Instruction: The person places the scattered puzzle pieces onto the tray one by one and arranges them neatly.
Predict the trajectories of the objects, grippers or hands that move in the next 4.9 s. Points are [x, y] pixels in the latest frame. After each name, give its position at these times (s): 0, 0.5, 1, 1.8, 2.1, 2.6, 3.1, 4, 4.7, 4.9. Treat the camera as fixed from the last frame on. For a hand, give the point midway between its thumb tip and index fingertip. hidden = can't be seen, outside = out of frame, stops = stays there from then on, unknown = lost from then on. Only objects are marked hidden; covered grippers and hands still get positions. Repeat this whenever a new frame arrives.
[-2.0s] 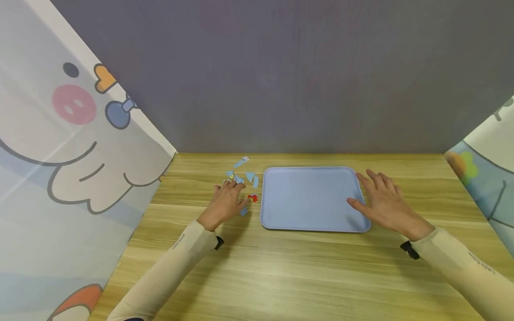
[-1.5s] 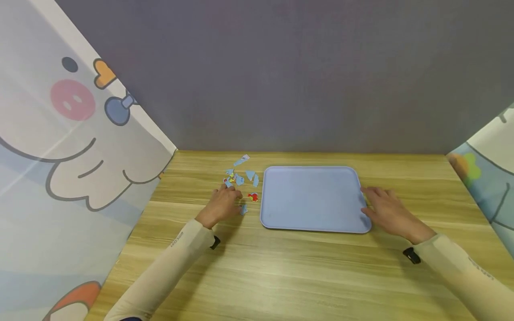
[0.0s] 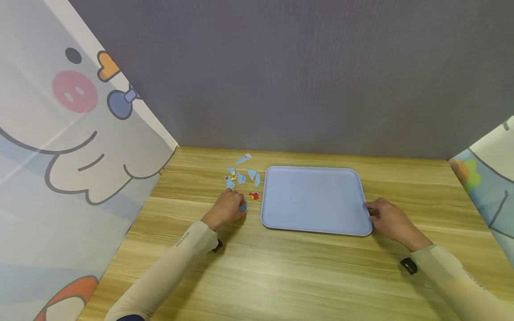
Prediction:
small light blue puzzle piece: [243, 208] [244, 204] [246, 200] [256, 194] [262, 189] [277, 181] [276, 179] hidden [283, 172] [283, 172]
left hand: [242, 213] [241, 208] [244, 205] [253, 199] [264, 191] [277, 183] [277, 181] [281, 176] [273, 171] [264, 169]

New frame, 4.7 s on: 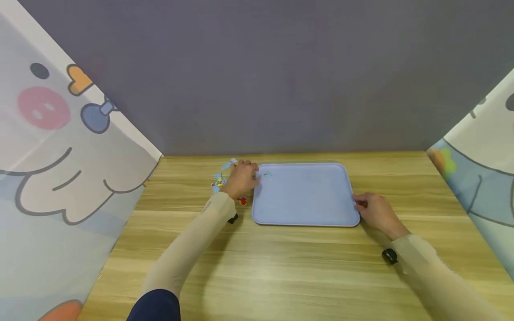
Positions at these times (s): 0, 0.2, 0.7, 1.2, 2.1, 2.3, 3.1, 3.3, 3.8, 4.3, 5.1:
red puzzle piece: [243, 201] [243, 201] [243, 201] [243, 201] [243, 200] [243, 199] [239, 191] [241, 188] [251, 182] [262, 177] [277, 176]
left hand: [258, 176] [249, 174] [236, 182] [238, 201] [241, 205] [242, 207] [239, 196] [240, 193] [251, 184] [262, 179] [278, 179]

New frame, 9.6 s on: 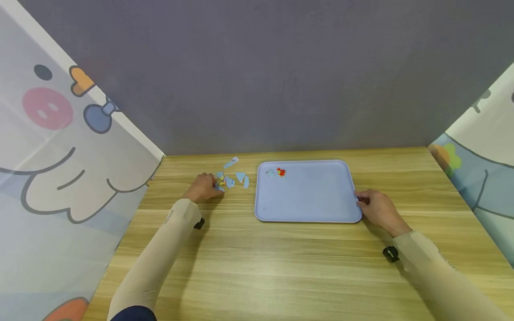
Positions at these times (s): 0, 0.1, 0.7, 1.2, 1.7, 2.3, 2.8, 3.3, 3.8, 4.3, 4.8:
blue puzzle piece with red spot: [218, 187] [218, 187] [218, 184] [225, 179] [237, 176] [260, 173] [277, 174] [292, 174] stops
left hand: [215, 194] [214, 194] [217, 188] [228, 183] [241, 180] [265, 176] [281, 178] [293, 177] [296, 175] [289, 173] [271, 167]

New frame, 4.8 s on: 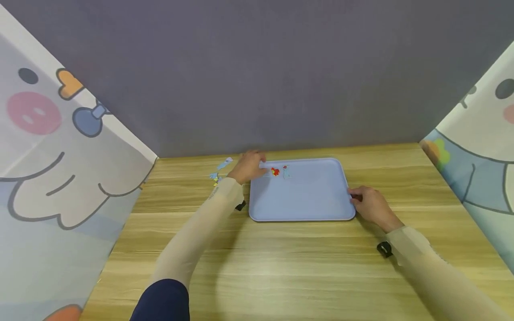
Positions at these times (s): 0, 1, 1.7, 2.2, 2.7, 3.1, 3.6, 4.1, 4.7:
blue and yellow puzzle piece: [214, 179] hidden [213, 177] [215, 177] [217, 177] [222, 174] [237, 173] [253, 171] [270, 171]
left hand: [265, 167] [222, 181] [214, 180] [213, 180] [213, 179] [219, 176] [236, 174] [251, 171] [270, 171]

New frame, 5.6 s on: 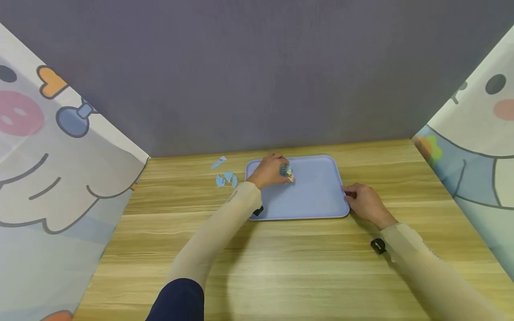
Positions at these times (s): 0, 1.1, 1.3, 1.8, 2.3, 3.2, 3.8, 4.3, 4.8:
notched light blue puzzle piece: [220, 181] [220, 181] [220, 181] [220, 181] hidden hidden [222, 176] [226, 173] [234, 168]
left hand: [291, 174] [299, 171] [295, 168] [275, 161] [251, 162] [228, 178] [227, 177] [228, 175] [235, 169]

